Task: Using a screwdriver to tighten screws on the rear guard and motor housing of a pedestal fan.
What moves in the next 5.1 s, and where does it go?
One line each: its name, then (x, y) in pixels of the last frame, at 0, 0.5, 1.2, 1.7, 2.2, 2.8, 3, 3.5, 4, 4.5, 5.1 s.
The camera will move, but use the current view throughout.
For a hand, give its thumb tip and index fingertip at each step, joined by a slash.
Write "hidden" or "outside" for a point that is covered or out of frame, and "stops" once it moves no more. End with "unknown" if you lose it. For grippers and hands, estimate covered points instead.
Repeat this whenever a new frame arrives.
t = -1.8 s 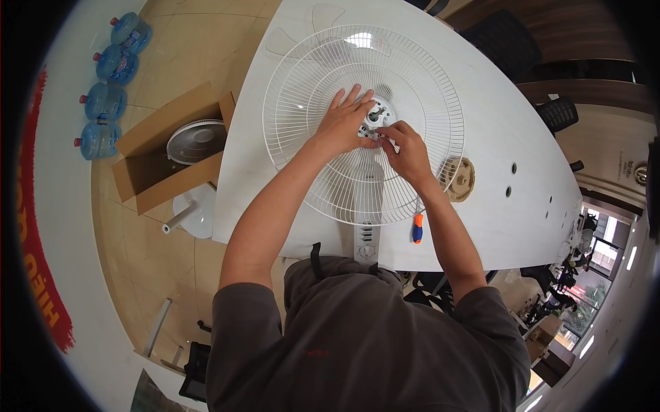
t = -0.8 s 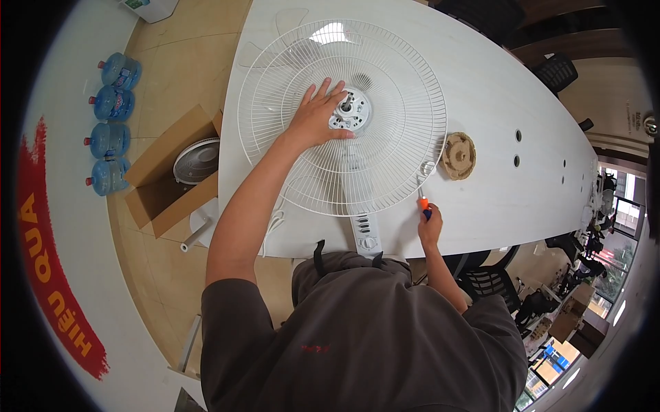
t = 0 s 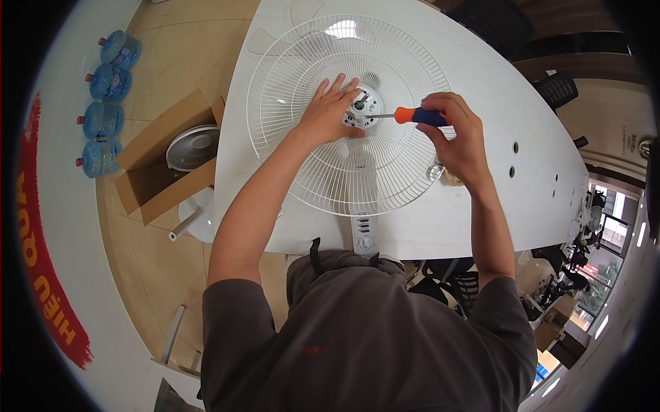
orange and blue screwdriver: (404, 115) (383, 110) (375, 111) (373, 109) (379, 105) (379, 105) (381, 106) (382, 109) (380, 113) stops
right hand: (422, 127)/(429, 107) (405, 116)/(406, 100) (391, 114)/(396, 97) (380, 111)/(393, 81) (390, 105)/(406, 83) (379, 97)/(394, 65) (388, 102)/(403, 76) (392, 105)/(407, 86) (392, 115)/(404, 89) (386, 109)/(399, 81) (403, 109)/(395, 95)

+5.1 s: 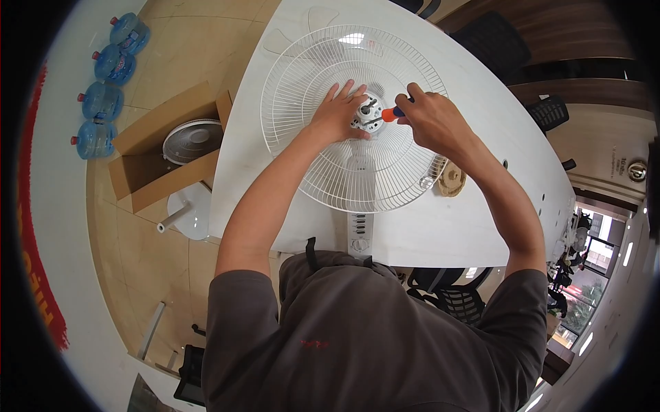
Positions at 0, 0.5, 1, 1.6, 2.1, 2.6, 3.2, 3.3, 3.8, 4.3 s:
right hand: (408, 117)/(402, 104) (411, 118)/(406, 100) (414, 122)/(408, 113) (392, 116)/(408, 101) (406, 128)/(405, 121) (403, 130)/(401, 124) (390, 113)/(409, 101) (391, 118)/(409, 99) (406, 129)/(412, 127) (411, 125)/(414, 127)

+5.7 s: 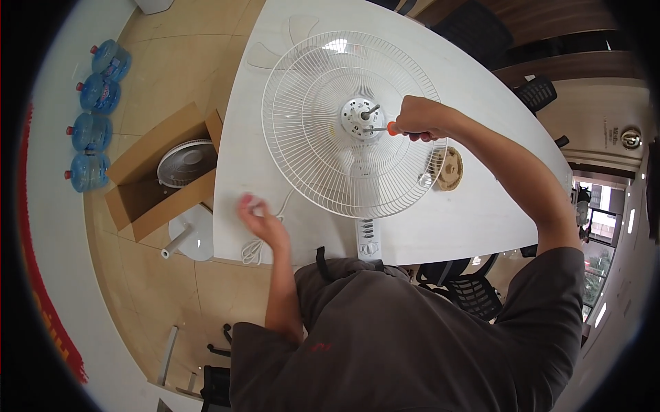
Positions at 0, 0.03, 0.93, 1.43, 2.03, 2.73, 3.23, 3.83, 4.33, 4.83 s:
left hand: (273, 195)/(256, 185) (297, 202)/(278, 188) (386, 193)/(366, 172) (386, 193)/(369, 172) (375, 195)/(353, 172) (334, 204)/(310, 167) (332, 204)/(311, 163) (304, 171)/(280, 159) (302, 177)/(295, 164) (307, 180)/(297, 166)
right hand: (399, 130)/(410, 134) (399, 130)/(410, 134) (410, 127)/(414, 127) (396, 128)/(411, 130) (408, 140)/(403, 134) (413, 134)/(404, 132) (398, 126)/(399, 118) (399, 137)/(404, 125) (408, 139)/(409, 137) (394, 128)/(409, 130)

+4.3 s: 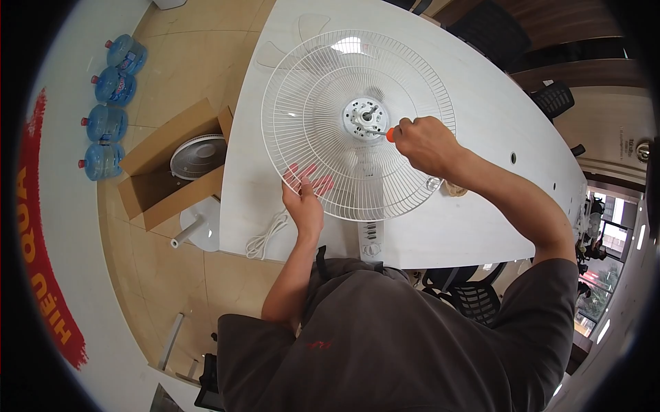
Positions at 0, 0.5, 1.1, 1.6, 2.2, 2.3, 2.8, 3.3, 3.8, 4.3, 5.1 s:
orange and blue screwdriver: (392, 135) (393, 129) (397, 133) (400, 129) (403, 131) (404, 131) (405, 131) (398, 131) (404, 128) (400, 128) (398, 129)
left hand: (304, 177)/(298, 164) (309, 180)/(300, 166) (309, 179)/(300, 163) (305, 172)/(299, 155) (306, 170)/(298, 152) stops
right hand: (411, 143)/(413, 141) (397, 131)/(413, 133) (419, 141)/(421, 143) (421, 131)/(422, 132) (403, 133)/(415, 138) (403, 131)/(415, 138) (410, 135)/(420, 134) (418, 136)/(424, 142) (415, 128)/(420, 126) (414, 137)/(421, 134) (406, 133)/(413, 130)

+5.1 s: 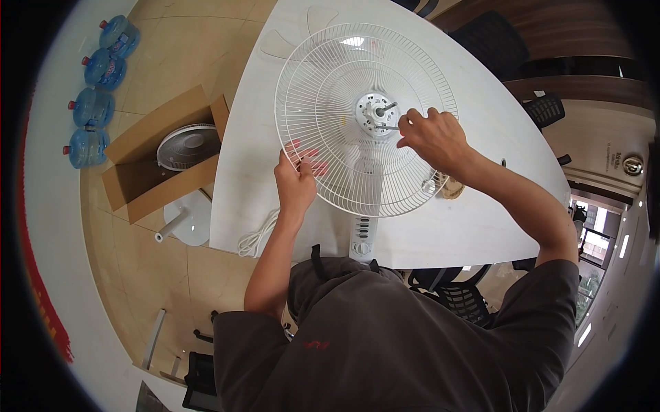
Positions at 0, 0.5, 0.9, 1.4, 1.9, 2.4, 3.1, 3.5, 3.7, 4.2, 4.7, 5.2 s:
right hand: (412, 134)/(419, 130) (412, 115)/(429, 107) (417, 131)/(415, 118) (411, 126)/(413, 108) (428, 125)/(414, 117) (403, 125)/(424, 116) (415, 118)/(427, 110) (422, 125)/(426, 110) (416, 121)/(429, 115) (423, 129)/(423, 112) (414, 126)/(427, 115) (422, 137)/(424, 129)

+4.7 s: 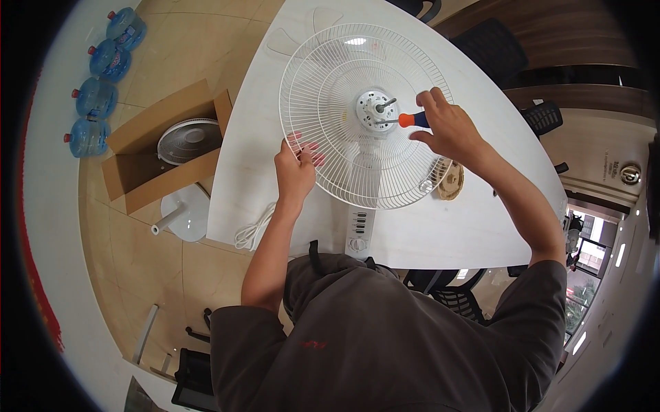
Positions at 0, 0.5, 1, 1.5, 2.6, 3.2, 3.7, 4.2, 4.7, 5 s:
orange and blue screwdriver: (407, 121) (405, 128) (411, 124) (416, 128) (415, 133) (409, 132) (411, 133) (413, 129) (405, 130) (408, 133)
left hand: (304, 149)/(302, 135) (307, 149)/(305, 135) (308, 148)/(308, 134) (310, 151)/(308, 136) (315, 158)/(311, 142) stops
right hand: (414, 125)/(426, 114) (421, 135)/(423, 129) (416, 125)/(427, 124) (418, 126)/(433, 126) (412, 136)/(422, 149) (425, 137)/(424, 130) (409, 135)/(423, 143) (411, 138)/(424, 133) (415, 144)/(415, 139) (411, 133)/(419, 131)

